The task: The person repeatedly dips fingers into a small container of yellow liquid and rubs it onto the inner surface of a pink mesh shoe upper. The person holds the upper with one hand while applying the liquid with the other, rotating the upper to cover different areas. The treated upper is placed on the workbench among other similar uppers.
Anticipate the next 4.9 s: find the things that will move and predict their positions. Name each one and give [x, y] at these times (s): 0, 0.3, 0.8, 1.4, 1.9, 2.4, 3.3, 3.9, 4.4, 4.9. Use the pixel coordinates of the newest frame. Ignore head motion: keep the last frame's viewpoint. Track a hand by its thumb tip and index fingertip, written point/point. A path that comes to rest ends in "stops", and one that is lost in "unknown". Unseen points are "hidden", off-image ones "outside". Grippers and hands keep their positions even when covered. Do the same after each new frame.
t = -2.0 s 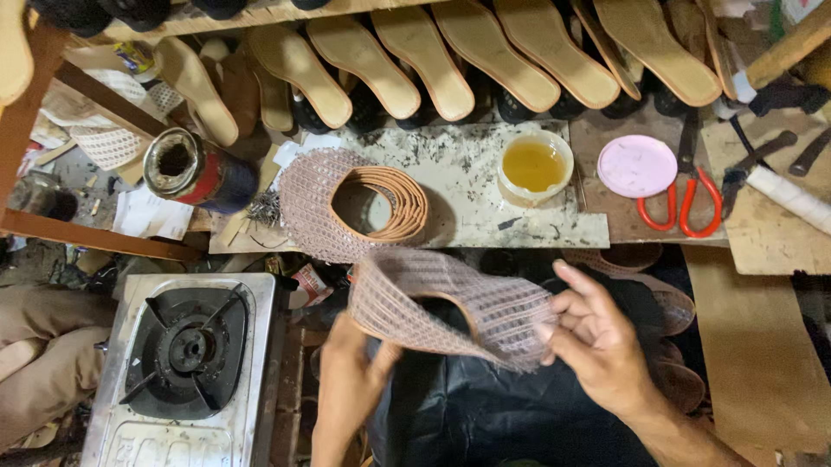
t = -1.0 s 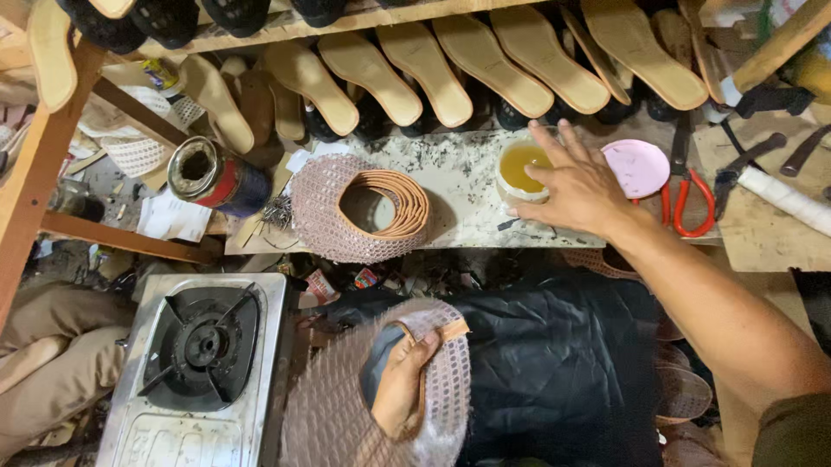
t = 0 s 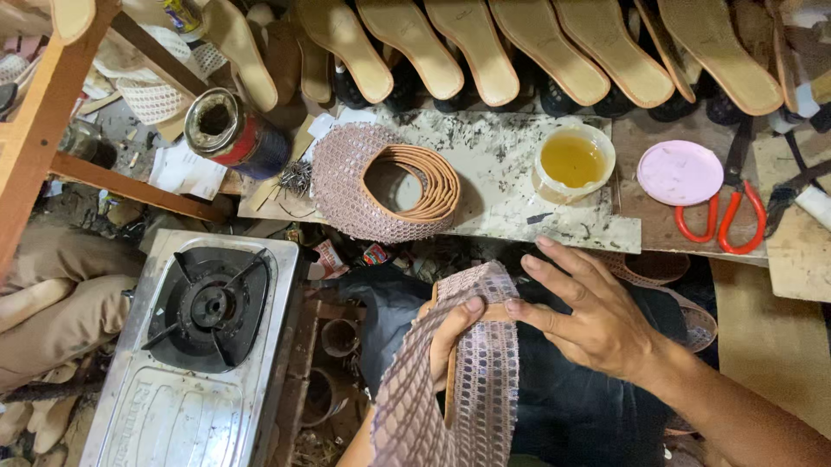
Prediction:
pink mesh shoe upper: [452, 370] [454, 369] [394, 368] [387, 369] [402, 372] [408, 363] [460, 357] [444, 344] [411, 355] [449, 344]
left hand: [468, 300]/[491, 290] [472, 297]/[493, 290] [429, 285]/[446, 281] [441, 295]/[454, 300] [428, 301]/[447, 303] [423, 281]/[442, 276] [471, 283]/[481, 267] [421, 272]/[424, 246] [418, 271]/[426, 254] [412, 265]/[446, 255]
right hand: [540, 322]/[510, 308] [540, 315]/[511, 308] [555, 201]/[565, 155] [549, 248]/[574, 212] [621, 221]/[608, 213] [554, 196]/[573, 166] [532, 308]/[506, 300] [561, 242]/[545, 220] [557, 192]/[574, 154] [557, 240]/[559, 231]

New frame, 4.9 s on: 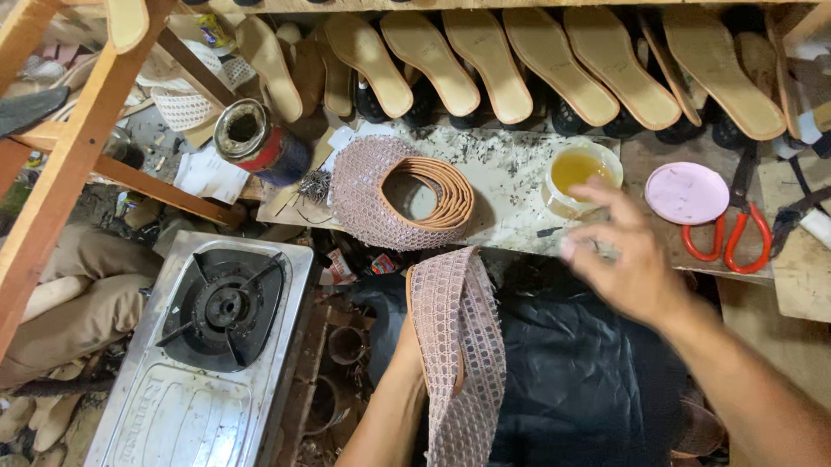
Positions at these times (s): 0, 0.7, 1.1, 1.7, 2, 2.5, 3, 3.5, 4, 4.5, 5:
pink mesh shoe upper: [457, 353] [471, 350] [456, 346] [444, 351] [458, 352] [457, 355] [463, 333] [453, 344] [450, 342] [458, 348] [445, 333]
left hand: [423, 274]/[457, 265] [472, 273]/[486, 266] [459, 278]/[464, 265] [462, 289]/[476, 297] [480, 287]/[497, 283] [474, 285]/[490, 272] [495, 297]/[511, 291] [477, 311]/[490, 315] [478, 307]/[494, 306] [489, 315]/[508, 313] [467, 288]/[483, 289]
right hand: [566, 254]/[567, 246] [542, 324]/[514, 306] [514, 326]/[509, 276] [574, 221]/[588, 214] [535, 339]/[516, 306] [549, 325]/[518, 306] [533, 327]/[532, 268] [560, 216]/[579, 174] [575, 247]/[582, 241] [556, 330]/[521, 318] [536, 338]/[523, 303]

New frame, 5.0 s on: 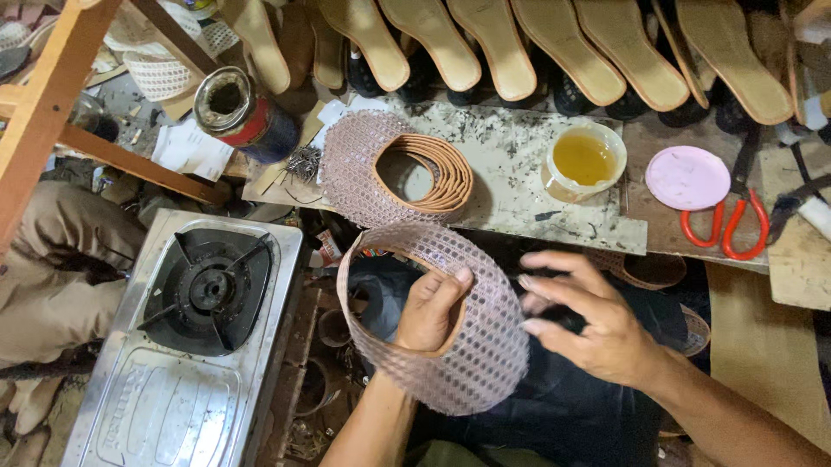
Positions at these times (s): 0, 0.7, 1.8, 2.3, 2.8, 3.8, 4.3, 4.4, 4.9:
pink mesh shoe upper: [439, 318] [433, 344] [441, 336] [422, 344] [444, 358] [420, 361] [429, 364] [426, 363] [414, 362]
left hand: [463, 272]/[478, 273] [468, 310]/[482, 318] [489, 320]/[506, 310] [469, 320]/[485, 306] [497, 345]/[514, 323] [450, 310]/[458, 289] [473, 317]/[484, 290] [472, 318]/[485, 292] [456, 312]/[470, 285]
right hand: [531, 323]/[520, 288] [576, 212]/[590, 208] [537, 286]/[530, 247] [576, 209]/[588, 208] [547, 313]/[512, 299] [574, 194]/[589, 170] [542, 297]/[512, 276] [542, 298]/[511, 283] [538, 306]/[513, 280]

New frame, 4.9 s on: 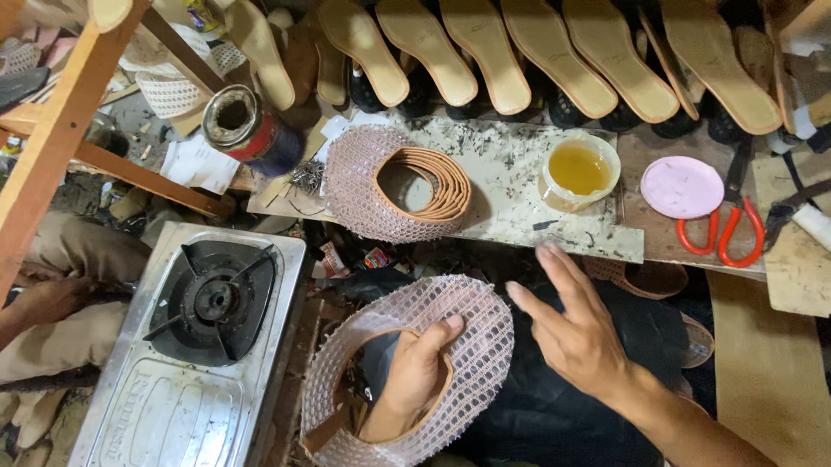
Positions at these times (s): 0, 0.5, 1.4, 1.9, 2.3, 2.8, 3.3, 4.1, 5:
pink mesh shoe upper: [415, 371] [416, 346] [458, 355] [452, 345] [471, 333] [467, 330] [461, 325] [457, 327] [451, 317]
left hand: [456, 320]/[470, 294] [402, 281]/[424, 288] [473, 322]/[483, 290] [459, 312]/[464, 280] [488, 319]/[495, 304] [480, 305]/[493, 295] [483, 315]/[496, 299] [473, 302]/[487, 296] [458, 297]/[472, 285]
right hand: [538, 314]/[512, 288] [565, 237]/[564, 207] [523, 311]/[501, 282] [532, 321]/[504, 308] [527, 306]/[521, 265] [545, 271]/[545, 246] [538, 314]/[513, 292] [561, 217]/[571, 208] [520, 334]/[508, 301]

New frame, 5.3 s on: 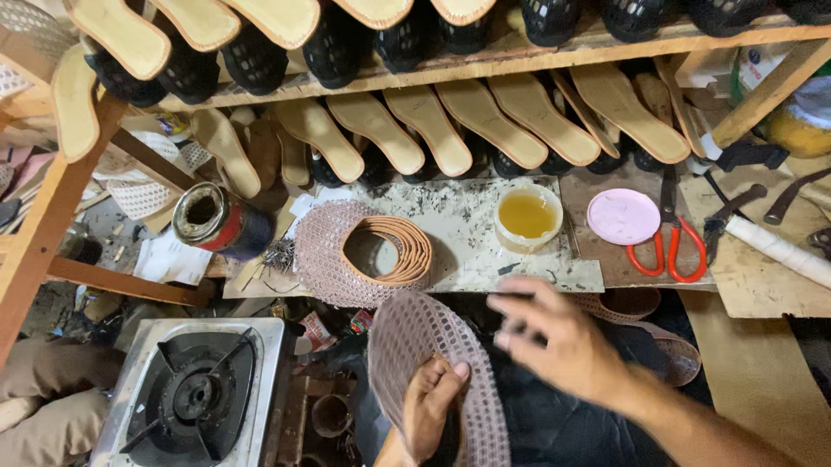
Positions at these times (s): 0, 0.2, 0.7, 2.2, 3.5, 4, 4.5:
pink mesh shoe upper: [436, 374] [437, 372] [447, 375] [446, 373] [456, 373] [431, 385] [438, 385]
left hand: [463, 363]/[463, 382] [466, 376]/[469, 389] [457, 365]/[462, 371] [475, 350]/[496, 354] [463, 353]/[471, 351] [448, 364]/[446, 349] [456, 355]/[464, 351]
right hand: [508, 341]/[495, 298] [510, 252]/[516, 215] [519, 294]/[525, 286] [513, 377]/[486, 349] [505, 374]/[480, 349] [526, 256]/[522, 224] [529, 335]/[515, 316]

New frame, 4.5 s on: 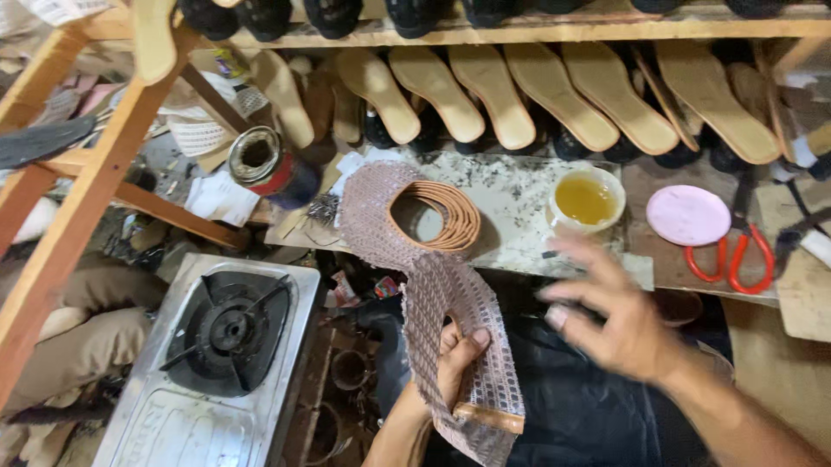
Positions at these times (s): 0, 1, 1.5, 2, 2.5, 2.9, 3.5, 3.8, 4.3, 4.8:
pink mesh shoe upper: [462, 357] [436, 363] [460, 349] [452, 351] [462, 352] [430, 354] [552, 341] [693, 404] [669, 310] [663, 302]
left hand: [485, 331]/[493, 329] [467, 338]/[474, 341] [494, 325]/[505, 319] [497, 334]/[509, 330] [506, 333]/[524, 332] [488, 326]/[494, 335] [585, 387]/[593, 365] [583, 384]/[594, 365] [572, 377]/[584, 357] [582, 384]/[594, 365]
right hand: [564, 322]/[553, 301] [571, 247]/[582, 236] [552, 381]/[524, 376] [552, 372]/[536, 366] [568, 359]/[547, 360] [553, 412]/[532, 402] [649, 456]/[715, 414] outside/[800, 458] [667, 283]/[756, 293] [630, 359]/[658, 332]

